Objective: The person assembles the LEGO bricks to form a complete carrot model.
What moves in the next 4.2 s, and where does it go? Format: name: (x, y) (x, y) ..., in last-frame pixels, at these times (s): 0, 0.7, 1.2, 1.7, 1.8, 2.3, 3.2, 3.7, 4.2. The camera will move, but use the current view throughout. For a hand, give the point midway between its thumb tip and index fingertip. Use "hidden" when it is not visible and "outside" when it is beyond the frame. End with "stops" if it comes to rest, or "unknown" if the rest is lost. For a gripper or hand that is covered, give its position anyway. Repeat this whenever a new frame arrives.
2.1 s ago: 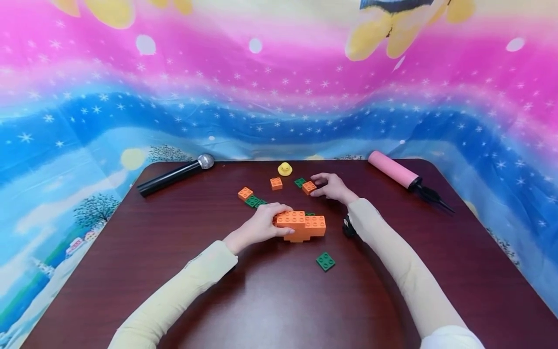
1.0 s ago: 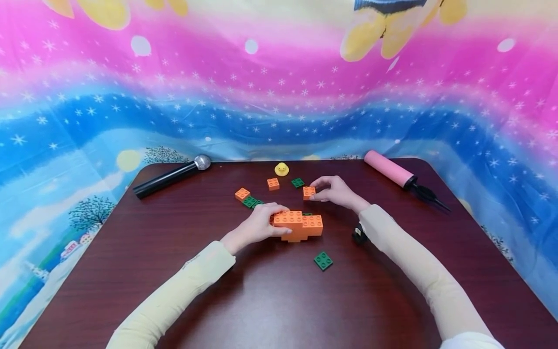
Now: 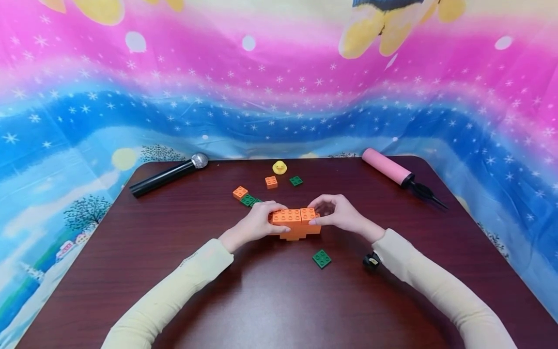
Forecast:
left hand: (286, 220) (285, 219) (286, 219) (286, 220) (286, 220) (286, 220) (250, 187) (237, 190) (234, 192)

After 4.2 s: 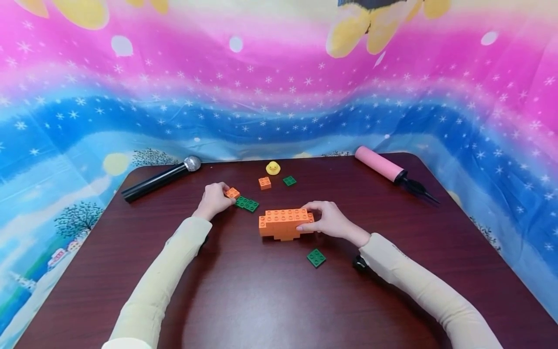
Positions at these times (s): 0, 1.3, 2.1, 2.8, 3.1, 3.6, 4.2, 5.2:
orange square LEGO brick: (232, 194) (279, 207) (279, 211) stops
left hand: (227, 194) (274, 207) (279, 213) (278, 211) (278, 212) stops
right hand: (293, 220) (292, 220) (292, 220) (292, 219) (292, 220) (292, 220) (290, 220) (272, 184)

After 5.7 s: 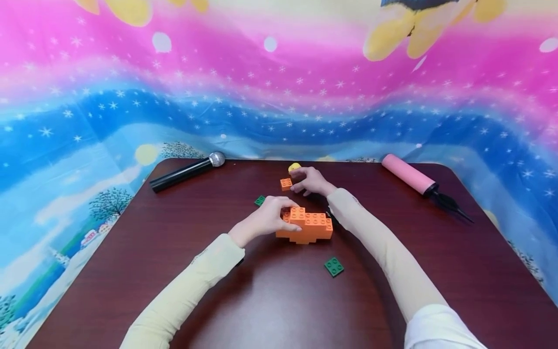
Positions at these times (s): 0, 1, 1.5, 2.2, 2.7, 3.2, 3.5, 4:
orange square LEGO brick: (286, 183) (295, 179) (312, 187) (313, 212) stops
right hand: (286, 181) (291, 179) (308, 187) (309, 213) (307, 215) stops

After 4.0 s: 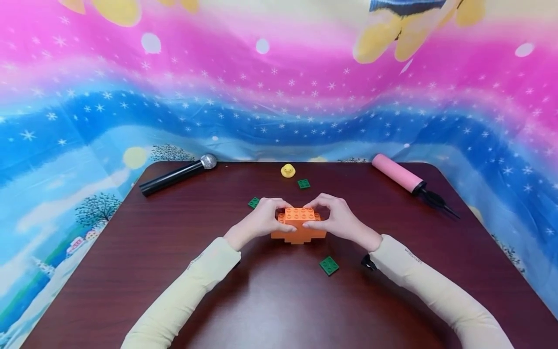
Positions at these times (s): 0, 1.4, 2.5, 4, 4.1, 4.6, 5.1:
green square LEGO plate: (329, 266) (329, 266) (327, 264) (315, 210) stops
right hand: (298, 217) (321, 265) (320, 264) (307, 213) (306, 213) (308, 212) (305, 217)

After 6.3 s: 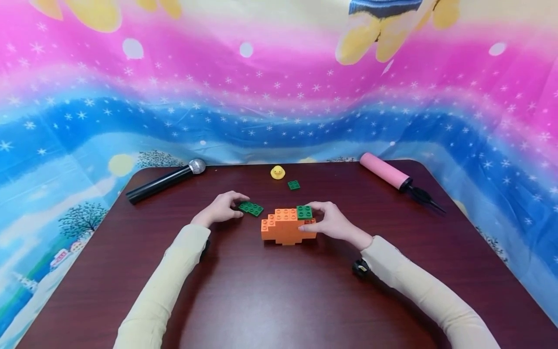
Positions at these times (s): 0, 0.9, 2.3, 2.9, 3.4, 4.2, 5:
green square LEGO plate: (245, 207) (241, 203) (277, 212) stops
left hand: (242, 206) (236, 204) (274, 214) (273, 215) (273, 212) (254, 211) (253, 210)

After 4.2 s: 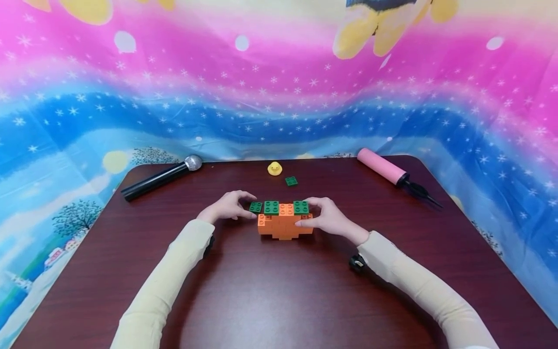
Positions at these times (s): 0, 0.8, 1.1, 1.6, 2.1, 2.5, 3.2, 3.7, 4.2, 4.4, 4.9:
green square LEGO plate: (255, 207) (257, 206) (252, 195) (276, 189) (286, 203) stops
left hand: (251, 208) (251, 207) (248, 197) (270, 192) (281, 207) stops
right hand: (291, 214) (291, 216) (291, 216) (290, 216) (291, 216) (292, 215) (291, 216) (291, 215) (291, 216) (290, 215) (303, 203)

